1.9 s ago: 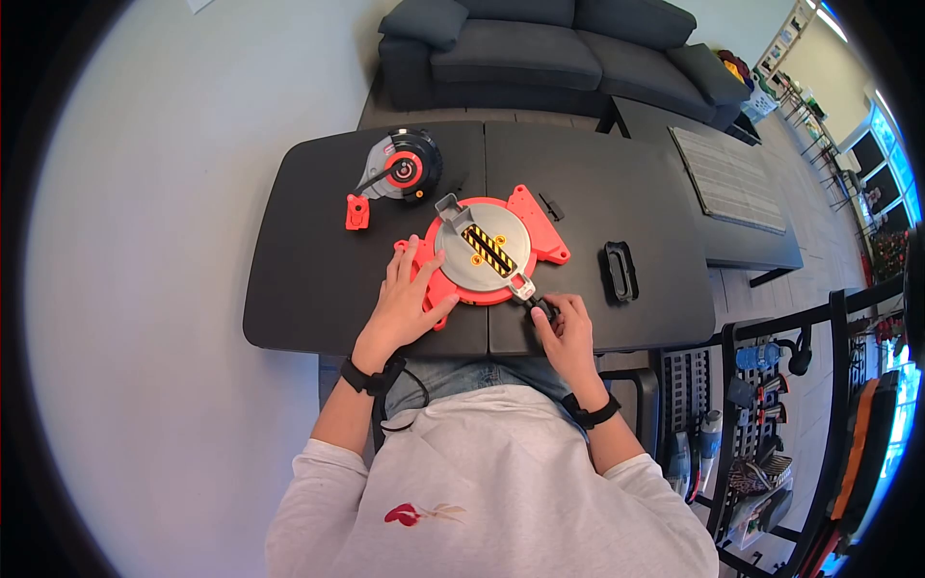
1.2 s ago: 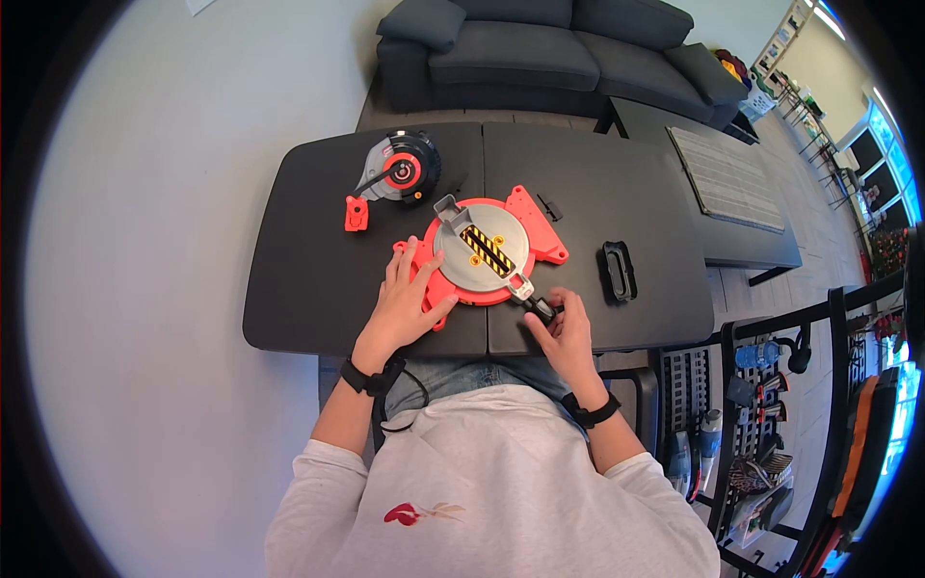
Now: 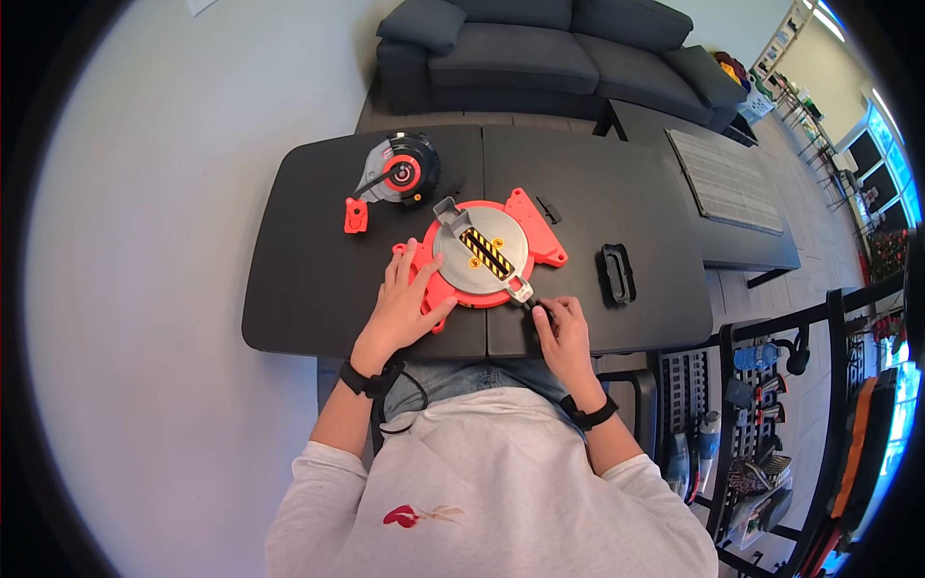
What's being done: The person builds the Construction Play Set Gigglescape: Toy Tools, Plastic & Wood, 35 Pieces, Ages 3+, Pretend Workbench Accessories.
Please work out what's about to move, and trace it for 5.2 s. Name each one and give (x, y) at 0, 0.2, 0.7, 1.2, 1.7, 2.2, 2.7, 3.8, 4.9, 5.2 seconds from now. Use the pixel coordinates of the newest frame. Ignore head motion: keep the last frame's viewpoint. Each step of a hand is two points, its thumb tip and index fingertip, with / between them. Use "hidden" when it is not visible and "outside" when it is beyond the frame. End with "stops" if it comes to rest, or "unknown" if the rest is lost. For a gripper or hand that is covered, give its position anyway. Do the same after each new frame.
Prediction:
black screw knob: (541, 311) (541, 314) (543, 312) (544, 320) (557, 317) (565, 313) (567, 305) stops
right hand: (530, 316)/(545, 299) (531, 317)/(544, 296) (530, 320)/(549, 298) (534, 328)/(549, 308) (546, 327)/(559, 312) (555, 320)/(569, 308) (557, 314)/(576, 288) (817, 450)/(851, 385) (807, 390)/(851, 336) (743, 277)/(772, 243)

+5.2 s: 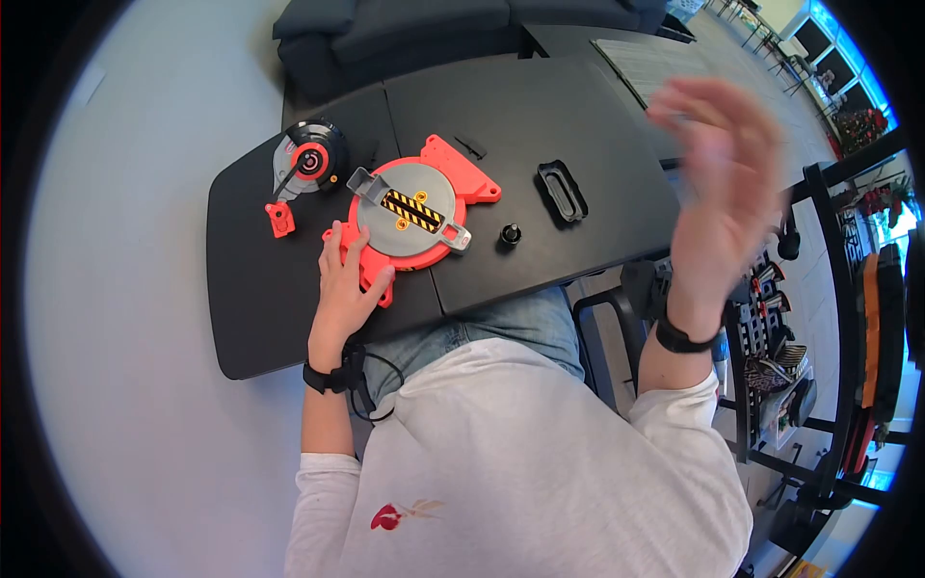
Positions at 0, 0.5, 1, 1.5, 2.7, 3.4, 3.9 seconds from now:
black screw knob: (509, 237) (509, 237) (509, 237) (509, 237) (509, 237) (507, 238) (495, 256)
right hand: (680, 146)/(709, 97) (558, 214)/(583, 189) (547, 209)/(575, 184) (557, 211)/(574, 181) (565, 217)/(583, 184) (498, 251)/(506, 224) (489, 268)/(495, 244)

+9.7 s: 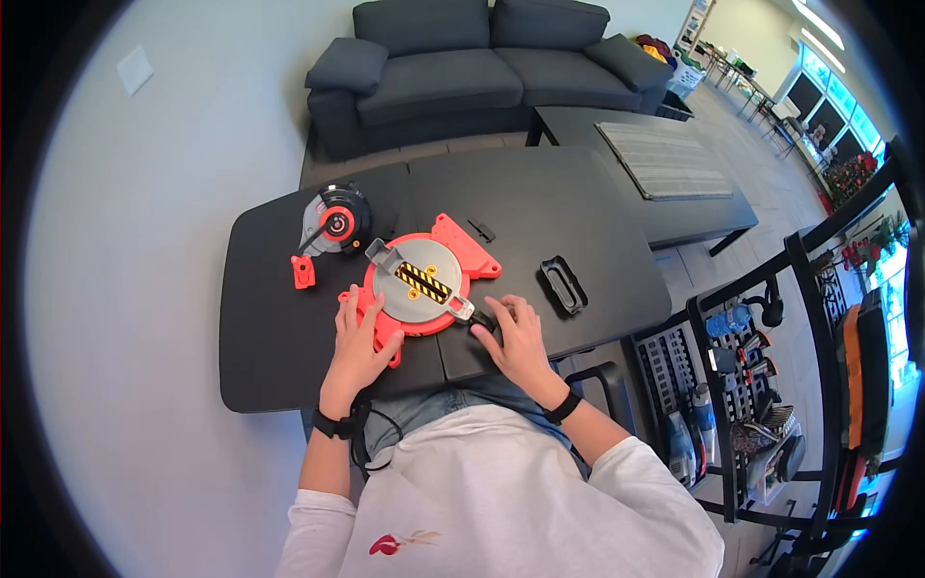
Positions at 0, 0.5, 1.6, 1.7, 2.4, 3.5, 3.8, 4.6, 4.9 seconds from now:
red and black toy saw head: (335, 223) (335, 223) (335, 223) (335, 223) (335, 223) (313, 198) (352, 181) (382, 218) (403, 240)

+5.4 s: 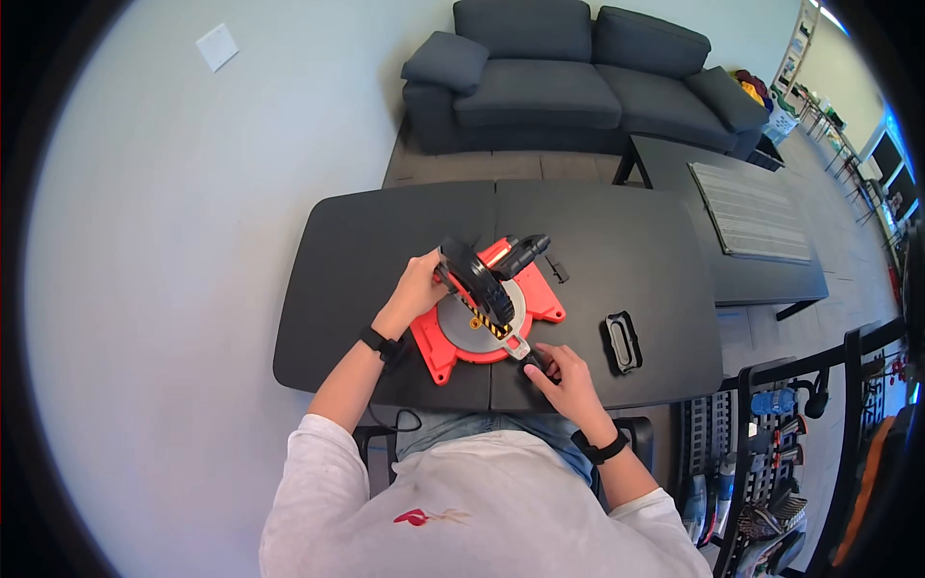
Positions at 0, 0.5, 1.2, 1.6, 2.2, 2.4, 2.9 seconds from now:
small black fence piece: hidden hidden (466, 240) (422, 261) (404, 309) (405, 307) (432, 300)
left hand: (449, 284)/(455, 260) (416, 264)/(425, 242) (465, 251)/(462, 239) (420, 272)/(417, 261) (396, 319)/(398, 307) (397, 317)/(399, 305) (421, 308)/(423, 302)
right hand: (531, 367)/(539, 349) (567, 280)/(571, 272) (552, 282)/(562, 274) (549, 283)/(545, 272) (533, 265)/(525, 254) stops

